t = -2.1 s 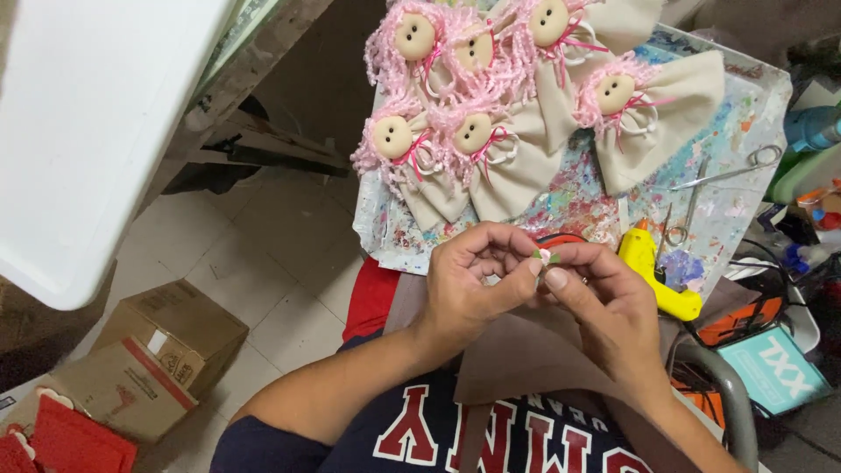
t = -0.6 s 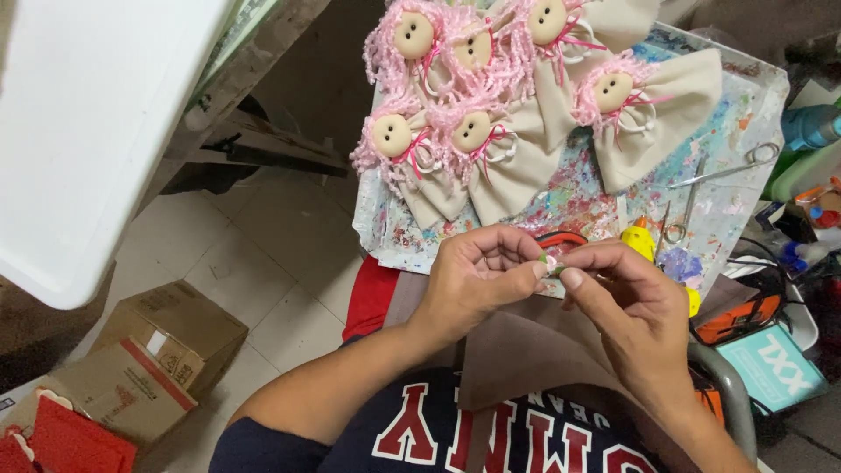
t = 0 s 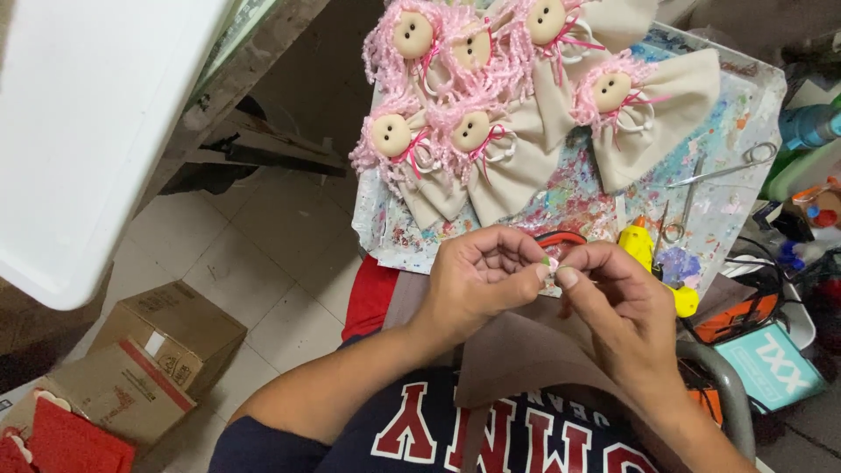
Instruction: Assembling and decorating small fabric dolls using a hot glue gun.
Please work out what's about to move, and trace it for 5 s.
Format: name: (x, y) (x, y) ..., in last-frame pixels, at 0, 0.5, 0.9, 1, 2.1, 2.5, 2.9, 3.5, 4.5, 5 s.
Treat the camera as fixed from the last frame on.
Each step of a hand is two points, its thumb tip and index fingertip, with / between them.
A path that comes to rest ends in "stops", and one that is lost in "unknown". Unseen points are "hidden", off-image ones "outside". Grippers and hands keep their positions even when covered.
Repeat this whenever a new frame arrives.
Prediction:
yellow hot glue gun: (637, 250) (633, 273) (642, 271) (681, 277) (658, 357) (658, 361) (659, 359) (660, 360) (659, 355) (616, 259)
small pink ribbon rose with green leaves: (549, 265) (528, 248) (535, 254) (539, 260) (565, 277) (564, 275) (564, 278) (565, 278) (556, 272) (496, 238)
left hand: (545, 272)/(542, 264) (516, 248)/(515, 242) (523, 258)/(528, 246) (526, 263)/(531, 252) (551, 287)/(556, 273) (549, 282)/(555, 273) (551, 281)/(557, 278) (551, 282)/(557, 278) (540, 273)/(544, 275) (481, 242)/(486, 244)
right hand: (568, 273)/(564, 277) (648, 287)/(668, 273) (653, 311)/(667, 267) (670, 306)/(681, 278) (617, 368)/(619, 342) (621, 369)/(626, 349) (620, 366)/(628, 358) (620, 370)/(624, 348) (625, 367)/(633, 335) (671, 309)/(655, 256)

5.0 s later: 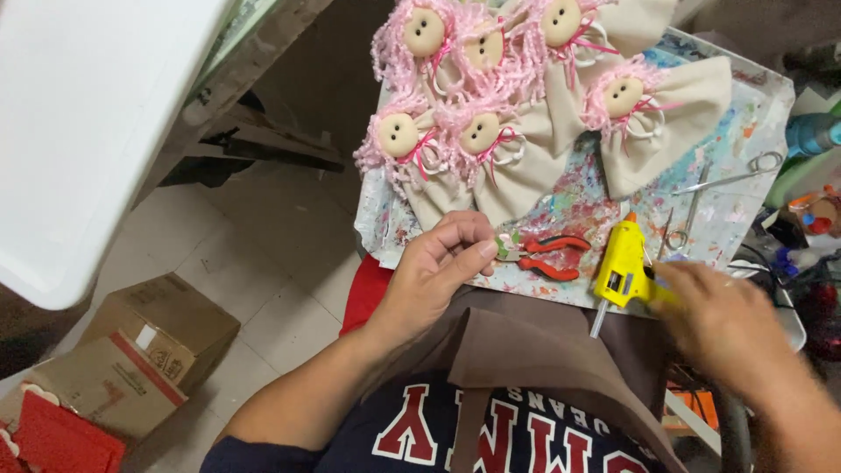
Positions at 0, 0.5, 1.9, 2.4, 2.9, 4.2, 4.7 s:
yellow hot glue gun: (623, 267) (618, 292) stops
small pink ribbon rose with green leaves: (506, 244) (521, 239) (716, 216) (672, 202) (676, 223) hidden hidden
fabric doll with pink yarn hair: (648, 116) (637, 129) (695, 244) (645, 246) (637, 251) (551, 254) (482, 217)
left hand: (490, 248)/(496, 250) (512, 244)/(513, 237) (662, 253)/(693, 243) (619, 237)/(618, 186) (625, 244)/(633, 198) (507, 289)/(519, 234) (182, 271)/(197, 258)
right hand: (674, 318)/(660, 264) (615, 133)/(656, 111) (648, 252)/(696, 271) (684, 249)/(744, 208) (684, 230)/(703, 228) (590, 238)/(656, 127) (504, 228)/(563, 94)

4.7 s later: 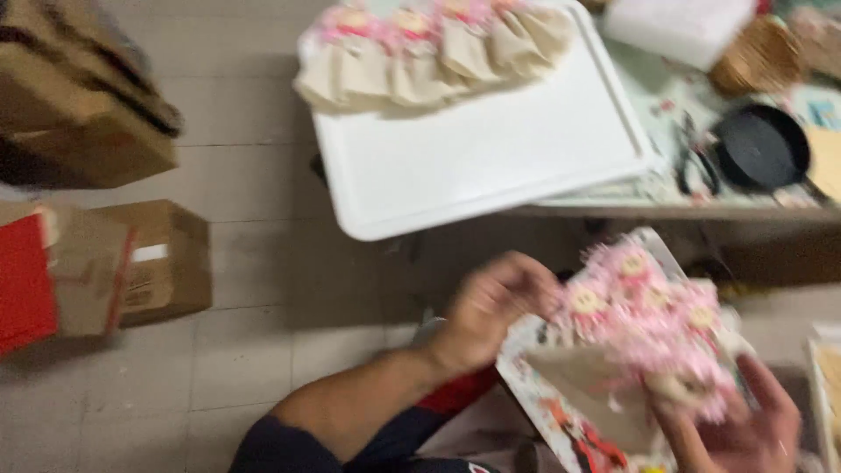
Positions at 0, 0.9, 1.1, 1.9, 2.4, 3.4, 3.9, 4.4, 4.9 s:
small pink ribbon rose with green leaves: hidden hidden hidden (715, 416) (738, 472) outside outside outside outside
fabric doll with pink yarn hair: (650, 388) (624, 388) (629, 395) (656, 425) (689, 460) outside outside outside outside
left hand: (541, 295)/(544, 293) (647, 364)/(663, 338) (663, 370)/(673, 358) (525, 189)/(535, 199) (717, 418)/(736, 406) (597, 222)/(607, 233) (594, 396)/(582, 355) (695, 470)/(733, 413) outside/(765, 430)
right hand: (657, 404)/(742, 358) (625, 401)/(685, 350) (624, 407)/(686, 354) (688, 448)/(747, 401) outside/(798, 457) outside/(795, 470) outside/(787, 459) outside outside

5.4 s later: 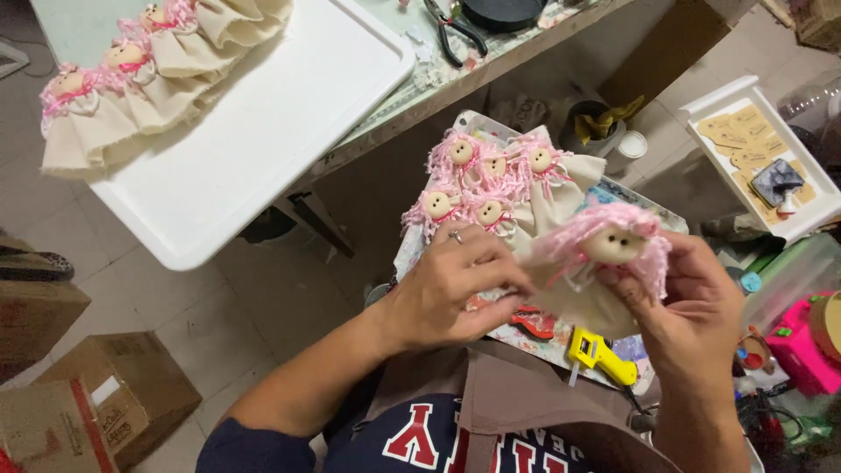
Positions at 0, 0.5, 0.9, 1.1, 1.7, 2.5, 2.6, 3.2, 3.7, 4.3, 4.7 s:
small pink ribbon rose with green leaves: (643, 227) (632, 231) (631, 231) (636, 226) (611, 234) (664, 214) (653, 218) (640, 233) (664, 224) (619, 242) (602, 246)
fabric doll with pink yarn hair: (599, 264) (595, 264) (589, 263) (590, 264) (576, 264) (615, 250) (610, 254) (601, 262) (617, 262) (585, 278) (585, 281)
left hand: (523, 304)/(526, 289) (548, 255)/(546, 237) (544, 259)/(541, 198) (554, 248)/(545, 192) (507, 242)/(548, 222) (541, 256)/(552, 237) (536, 273)/(534, 272) (581, 260)/(564, 168) (561, 277)/(560, 263) (530, 295)/(531, 256) (570, 289)/(577, 227)
right hand: (610, 283)/(633, 238) (604, 275)/(631, 234) (601, 275)/(627, 232) (599, 276)/(624, 233) (600, 270)/(627, 232) (639, 254)/(682, 219) (633, 256)/(667, 219) (619, 265)/(648, 229) (627, 260)/(659, 236) (615, 274)/(634, 237) (620, 280)/(633, 235)

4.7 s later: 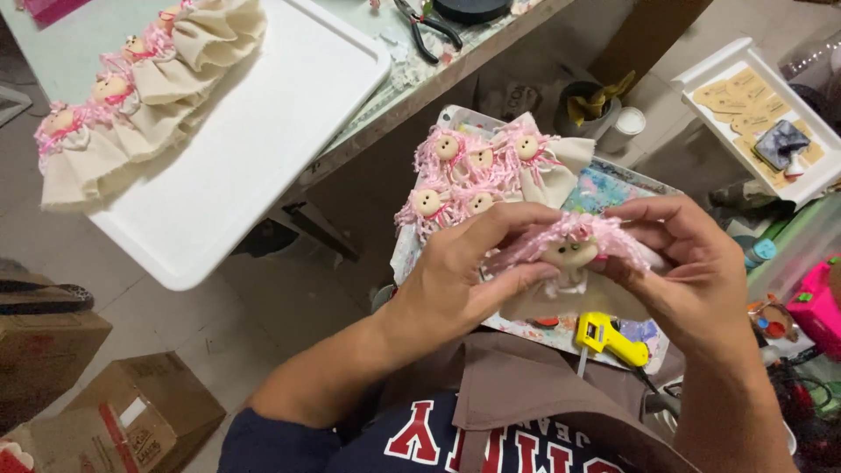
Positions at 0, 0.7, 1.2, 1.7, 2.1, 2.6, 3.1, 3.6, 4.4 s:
yellow hot glue gun: (599, 335) (599, 335) (599, 335) (606, 335) (711, 346) (626, 385) (627, 369) (619, 366) (620, 363)
small pink ribbon rose with green leaves: (580, 230) (549, 252) (542, 250) (523, 228) (530, 222) (569, 233) stops
fabric doll with pink yarn hair: (566, 267) (577, 297) (582, 291) (569, 257) (571, 245) (611, 261) stops
left hand: (549, 277)/(548, 214) (550, 307)/(546, 244) (537, 275)/(536, 277) (521, 256)/(509, 269) (529, 251)/(517, 267) (568, 264)/(558, 275) (571, 267)/(561, 282) (570, 267)/(556, 281) (567, 264)/(553, 280)
right hand: (604, 262)/(615, 215) (593, 285)/(578, 246) (607, 263)/(594, 223) (610, 360)/(619, 316) (679, 355)/(694, 343) (643, 370)/(629, 356) (627, 360)/(627, 347) (625, 360)/(622, 351) (610, 360)/(618, 349)

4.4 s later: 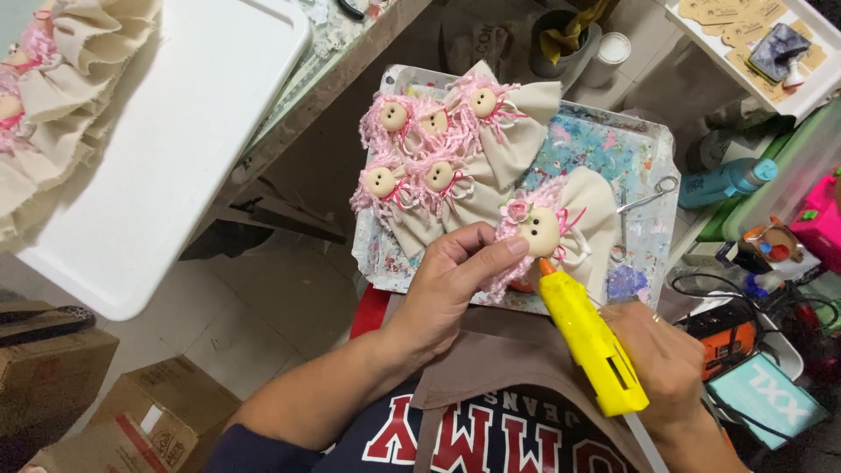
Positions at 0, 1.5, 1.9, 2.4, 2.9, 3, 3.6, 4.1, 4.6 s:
yellow hot glue gun: (593, 342) (604, 302) stops
small pink ribbon rose with green leaves: (516, 212) (580, 231) (639, 226) (672, 219) (648, 232) (658, 228) (561, 196) (526, 194) hidden
fabric doll with pink yarn hair: (565, 236) (544, 268) (586, 261) (600, 254) (597, 265) (599, 264) (541, 249) (518, 242) (497, 229)
left hand: (520, 246)/(507, 265) (514, 273)/(530, 240) (516, 271)/(525, 244) (465, 254)/(474, 228) (555, 266)/(557, 238) (535, 267)/(537, 248) (525, 233)/(532, 208) (495, 225)/(497, 209) (490, 240)/(489, 199)
right hand: (585, 336)/(595, 322) (571, 265)/(559, 225) (607, 251)/(614, 225) (611, 250)/(628, 201) (589, 251)/(609, 208) (600, 249)/(617, 202) (593, 244)/(626, 224) (652, 267)/(680, 280) (546, 222)/(571, 206)

